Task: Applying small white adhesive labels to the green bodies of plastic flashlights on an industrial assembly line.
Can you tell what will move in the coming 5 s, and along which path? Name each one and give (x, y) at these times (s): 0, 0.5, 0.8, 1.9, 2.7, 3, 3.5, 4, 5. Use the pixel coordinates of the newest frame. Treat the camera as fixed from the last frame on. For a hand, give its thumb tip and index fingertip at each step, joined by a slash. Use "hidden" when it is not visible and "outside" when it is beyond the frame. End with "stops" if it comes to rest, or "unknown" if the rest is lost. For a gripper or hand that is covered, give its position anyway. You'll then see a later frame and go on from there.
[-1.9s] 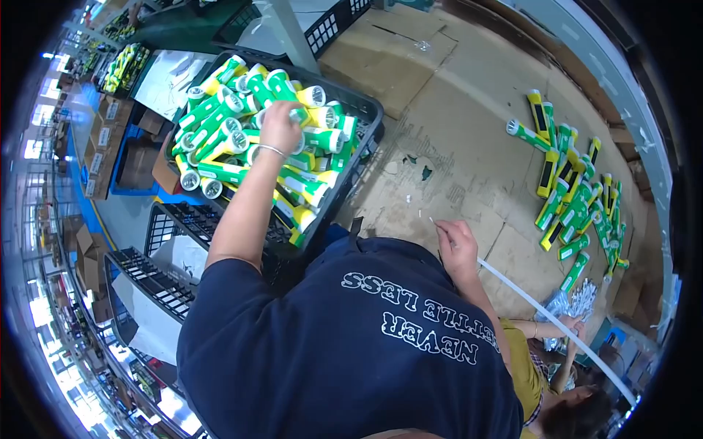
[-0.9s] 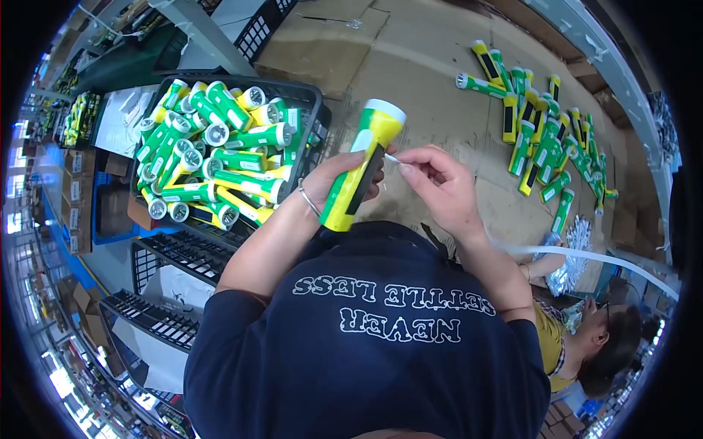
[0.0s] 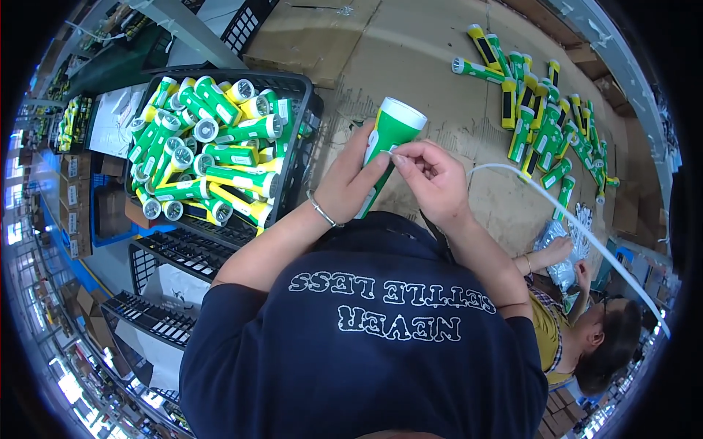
white label backing strip: (527, 181) (531, 241) (533, 241) (542, 226) (471, 193) (517, 207) (520, 202) (528, 215) (535, 214)
green and yellow flashlight: (383, 154) (357, 144) (377, 144) (384, 147) (496, 108) stops
green and yellow flashlight: hidden hidden hidden hidden hidden (255, 123) (358, 131) (369, 138) (385, 151)
left hand: (386, 163)/(379, 123) (350, 135)/(357, 113) (369, 147)/(371, 118) (397, 129)/(394, 129) (259, 138)/(260, 120) (261, 139)/(255, 118) (376, 146)/(366, 112) (359, 121)/(376, 116) (389, 137)/(394, 132)
right hand: (398, 165)/(393, 156) (409, 167)/(407, 145) (390, 167)/(384, 151) (444, 176)/(450, 174) (463, 189)/(466, 189) (429, 175)/(433, 172) (401, 143)/(403, 139) (416, 151)/(418, 148) (425, 159)/(429, 158)

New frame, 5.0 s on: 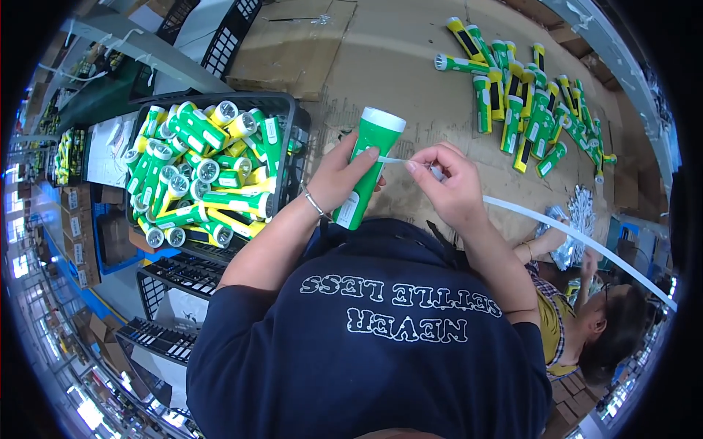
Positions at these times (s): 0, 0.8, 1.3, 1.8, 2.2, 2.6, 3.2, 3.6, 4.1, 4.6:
white label backing strip: (527, 212) (543, 294) (523, 227) (549, 228) (541, 215) (545, 260) (521, 235) (522, 280) (546, 221) (535, 248)
green and yellow flashlight: (368, 167) (413, 111) (455, 113) stops
green and yellow flashlight: (202, 126) (202, 126) (198, 122) (220, 112) (349, 134) (365, 143) (363, 139) (420, 158) (410, 112) (428, 80)
left hand: (373, 149)/(379, 142) (402, 100)/(409, 106) (229, 142)/(212, 122) (234, 111)/(216, 111) (367, 146)/(349, 111) (356, 133)/(367, 120) (367, 136)/(362, 124) (414, 145)/(407, 145) (393, 100)/(401, 108) (246, 130)/(248, 113)
right hand: (411, 168)/(415, 166) (461, 202)/(466, 202) (430, 180)/(431, 179) (400, 156)/(401, 153) (377, 140)/(377, 136) (387, 143)/(386, 141) (420, 166)/(422, 156) (444, 200)/(447, 197) (464, 207)/(468, 205) (450, 196)/(451, 193)

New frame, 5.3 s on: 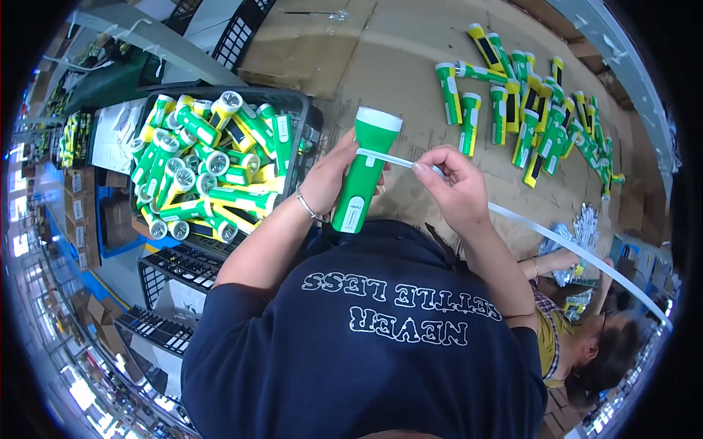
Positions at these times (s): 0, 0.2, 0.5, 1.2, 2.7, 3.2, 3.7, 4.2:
white label backing strip: (527, 223) (529, 233) (528, 240) (538, 267) (529, 226) (530, 234) (525, 243) (526, 246)
green and yellow flashlight: (365, 170) (367, 172) (371, 182) (417, 109) (444, 105) stops
green and yellow flashlight: hidden hidden hidden hidden (385, 182) (375, 193) (385, 186) (364, 171)
left hand: (353, 138)/(377, 134) (358, 142)/(381, 137) (374, 156)/(383, 142) (395, 99)/(388, 96) (338, 223)/(381, 196) (378, 191)/(397, 179) (388, 181)/(393, 151) (375, 161)/(372, 145)
right hand: (416, 173)/(419, 170) (419, 178)/(422, 175) (417, 181)/(419, 178) (452, 218)/(458, 217) (439, 171)/(441, 163) (417, 187)/(421, 182) (411, 192)/(412, 188) (425, 192)/(426, 172)

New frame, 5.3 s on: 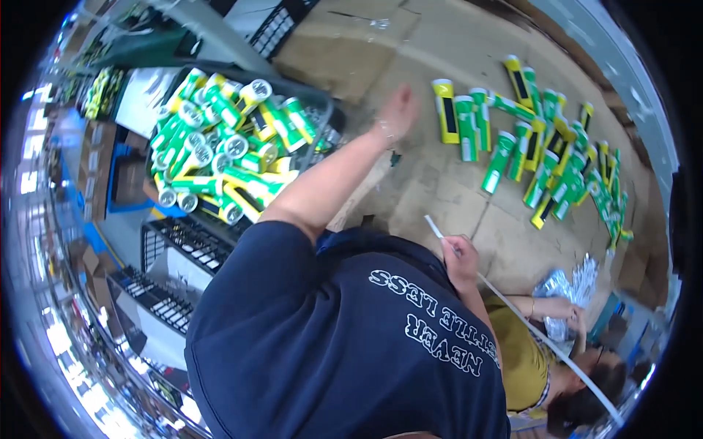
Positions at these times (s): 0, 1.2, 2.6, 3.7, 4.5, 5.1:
white label backing strip: (514, 309) (510, 287) (521, 295) (502, 275) (507, 272) (523, 259)
green and yellow flashlight: hidden (356, 173) (422, 119) stops
green and yellow flashlight: hidden hidden hidden (293, 129) (359, 177) (367, 169)
left hand: (397, 96)/(393, 91) (339, 139)/(374, 134) (374, 94)/(358, 70) (298, 133)/(322, 121) (362, 164)/(376, 142) (382, 157)/(383, 142)
right hand: (442, 241)/(442, 241) (401, 183)/(403, 178) (447, 233)/(450, 231) (395, 196)/(398, 191) (381, 183)/(385, 178) (426, 209)/(431, 204)

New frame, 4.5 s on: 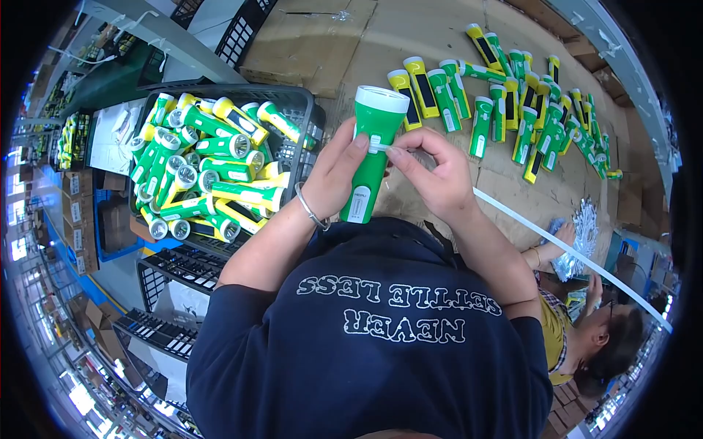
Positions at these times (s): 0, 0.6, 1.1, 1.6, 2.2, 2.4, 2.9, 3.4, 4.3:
white label backing strip: (527, 223) (536, 211) (545, 254) (526, 240) (507, 209) (525, 212) (546, 246) (559, 236) (561, 285)
green and yellow flashlight: (456, 88) (456, 88) (456, 88) (456, 88) (456, 88) (456, 88) (456, 88) (456, 88) (499, 53)
green and yellow flashlight: (444, 100) (444, 100) (444, 100) (444, 100) (444, 100) (444, 100) (444, 100) (444, 100) (482, 59)
green and yellow flashlight: (422, 87) (422, 87) (422, 87) (422, 87) (422, 87) (422, 87) (422, 87) (422, 87) (463, 51)
green and yellow flashlight: (405, 99) (405, 99) (405, 99) (405, 99) (405, 99) (405, 99) (405, 99) (405, 99) (468, 73)
green and yellow flashlight: (370, 154) (371, 149) (378, 112) (390, 102) (390, 102) (390, 102) (390, 102) (390, 102) (455, 74)
green and yellow flashlight: (286, 124) (286, 124) (286, 124) (272, 115) (326, 135) (356, 152) (413, 190) (379, 153) (470, 95)
left hand: (369, 142)/(377, 121) (381, 137)/(379, 124) (366, 99)/(368, 106) (297, 116)/(259, 113) (341, 134)/(323, 90) (369, 168)/(356, 104) (408, 165)/(407, 137) (376, 129)/(375, 133) (468, 93)/(460, 101)
right hand: (392, 158)/(393, 153) (436, 179)/(439, 173) (467, 216)/(472, 216) (444, 206)/(449, 205) (398, 168)/(400, 161) (408, 171)/(409, 166) (443, 186)/(442, 182) (465, 218)/(471, 217) (483, 235)/(486, 236)

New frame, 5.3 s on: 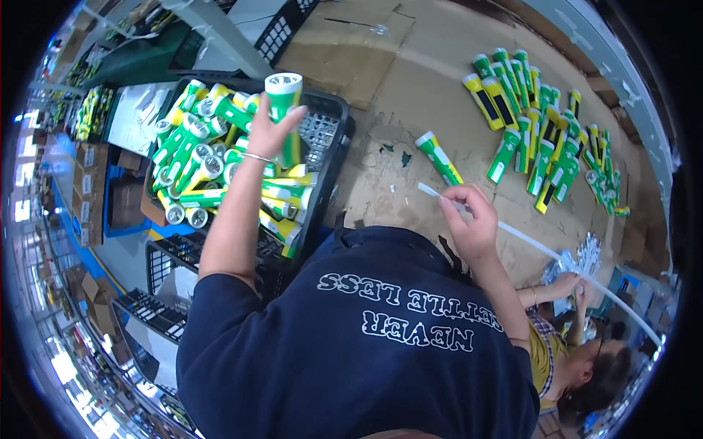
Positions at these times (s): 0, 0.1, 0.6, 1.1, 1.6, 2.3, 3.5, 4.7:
white label backing strip: (533, 241) (539, 244) (549, 254) (548, 250) (545, 272) (537, 268) (543, 252) (540, 275)
green and yellow flashlight: (286, 119) (346, 138) (454, 187) (447, 191) (416, 147) (473, 133) stops
green and yellow flashlight: hidden (269, 117) (269, 117) (269, 117) (269, 117) (269, 117) (411, 178) (449, 114)
left hand: (302, 113)/(285, 101) (336, 114)/(344, 116) (437, 189)/(431, 144) (424, 174)/(421, 148) (395, 133)/(394, 135) (318, 100)/(298, 81) (405, 143)/(425, 146) (320, 105)/(323, 83)
right hand: (443, 201)/(446, 199) (443, 195)/(447, 192) (444, 184)/(443, 180) (437, 189)/(441, 181) (434, 228)/(438, 223) (449, 218)/(451, 218) (448, 193)/(446, 190) (466, 227)/(470, 224)

